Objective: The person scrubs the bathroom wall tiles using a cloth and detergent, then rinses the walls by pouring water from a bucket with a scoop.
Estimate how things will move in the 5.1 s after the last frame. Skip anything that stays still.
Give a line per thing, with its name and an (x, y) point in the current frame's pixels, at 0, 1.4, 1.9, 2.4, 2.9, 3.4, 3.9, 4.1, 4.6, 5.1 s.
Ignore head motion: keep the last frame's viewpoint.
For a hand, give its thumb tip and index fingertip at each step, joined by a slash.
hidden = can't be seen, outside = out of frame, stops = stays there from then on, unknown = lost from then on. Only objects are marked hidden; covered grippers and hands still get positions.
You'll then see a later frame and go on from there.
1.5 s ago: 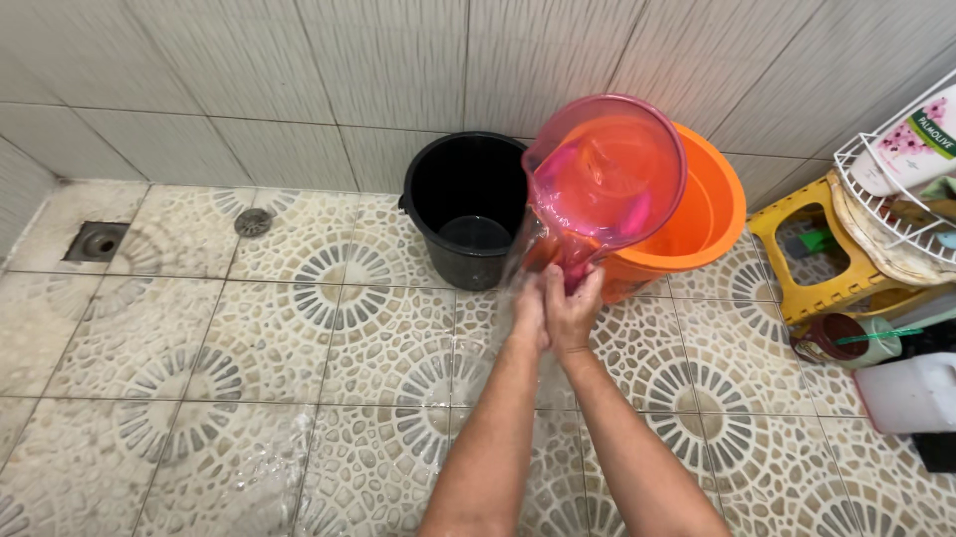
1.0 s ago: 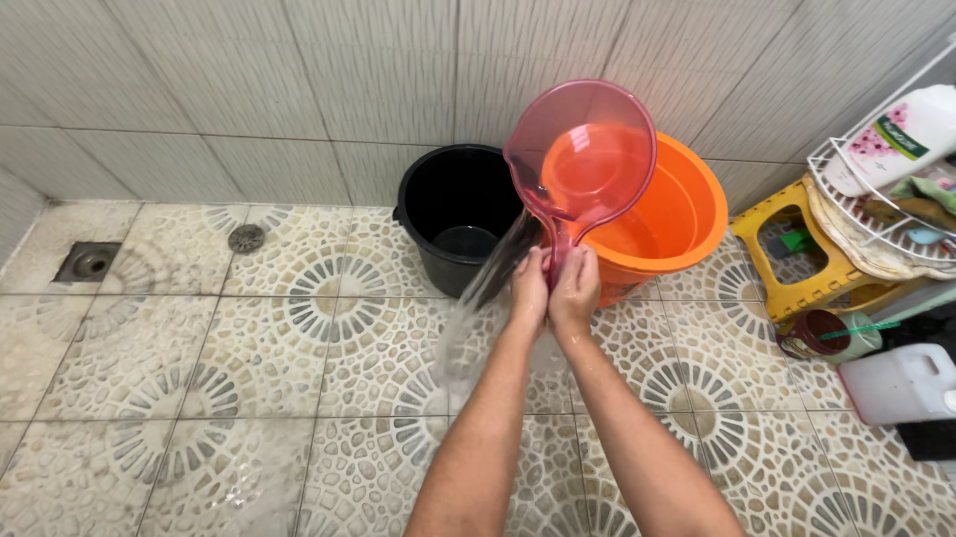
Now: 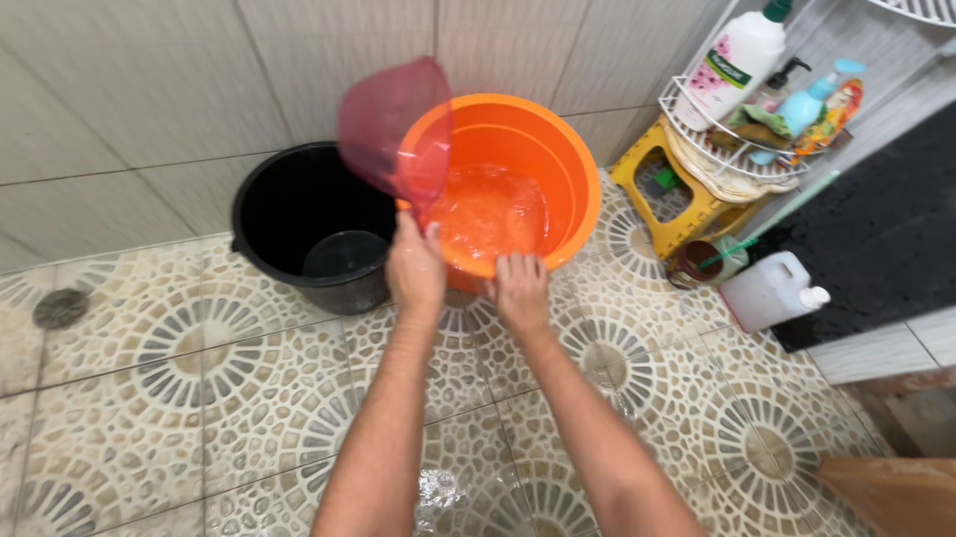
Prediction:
translucent pink water scoop: (397, 137) (530, 146) (589, 148) (467, 111) (345, 113) (454, 179) (492, 199) stops
orange plastic bucket: (499, 191) (613, 283) (611, 273) (576, 250) (503, 217) (486, 210) (485, 209) (485, 206) (479, 191) (475, 183)
left hand: (436, 225)/(413, 210) (583, 268)/(554, 241) (617, 264)/(595, 228) (528, 224)/(489, 200) (407, 203)/(381, 204) (464, 226)/(435, 207) (492, 277)/(460, 245) (492, 274)/(462, 249) (492, 253)/(458, 233) (478, 247)/(447, 216)
right hand: (488, 284)/(501, 264) (578, 377)/(579, 335) (568, 368)/(572, 329) (564, 341)/(564, 316) (524, 302)/(530, 298) (515, 295)/(521, 245) (513, 294)/(532, 256) (523, 279)/(531, 252) (522, 258)/(529, 231) (526, 272)/(530, 228)

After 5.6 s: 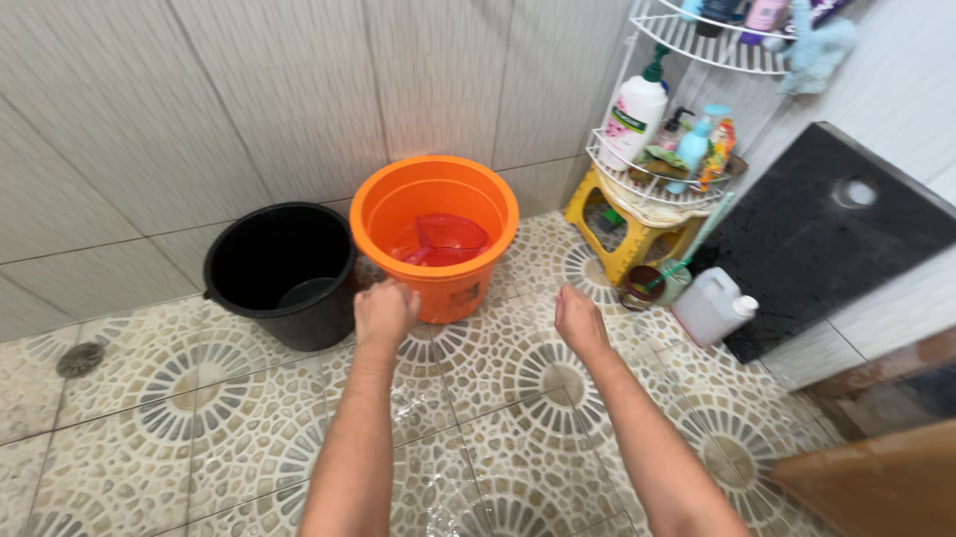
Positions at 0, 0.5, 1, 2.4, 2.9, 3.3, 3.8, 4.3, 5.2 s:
left hand: (418, 302)/(407, 303) (475, 247)/(467, 247) (491, 82)/(474, 76) outside outside unknown
right hand: (556, 302)/(560, 299) (675, 263)/(665, 240) outside unknown

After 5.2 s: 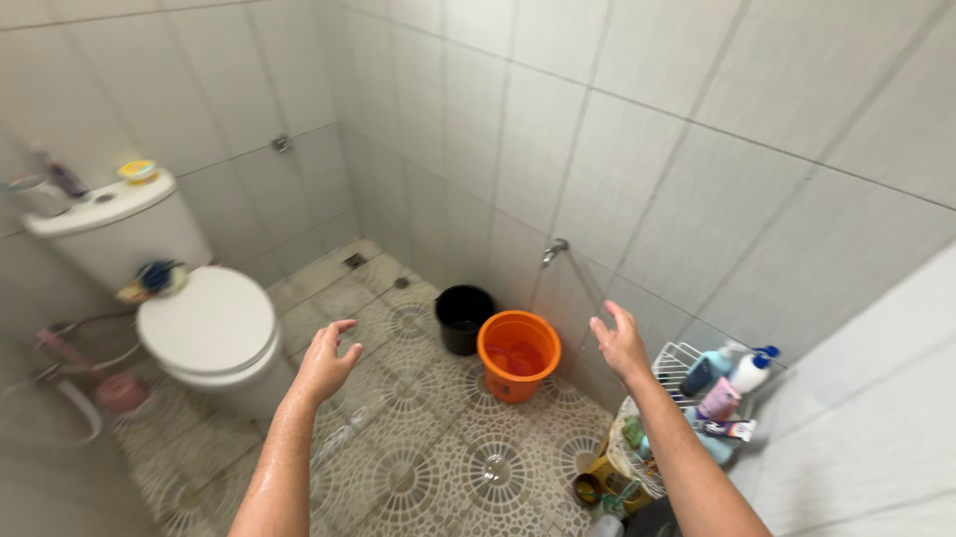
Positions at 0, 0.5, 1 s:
left hand: (359, 347)/(351, 322) (234, 355)/(220, 336) (189, 308)/(171, 295)
right hand: (592, 321)/(611, 303) (449, 290)/(456, 271) (396, 216)/(394, 202)

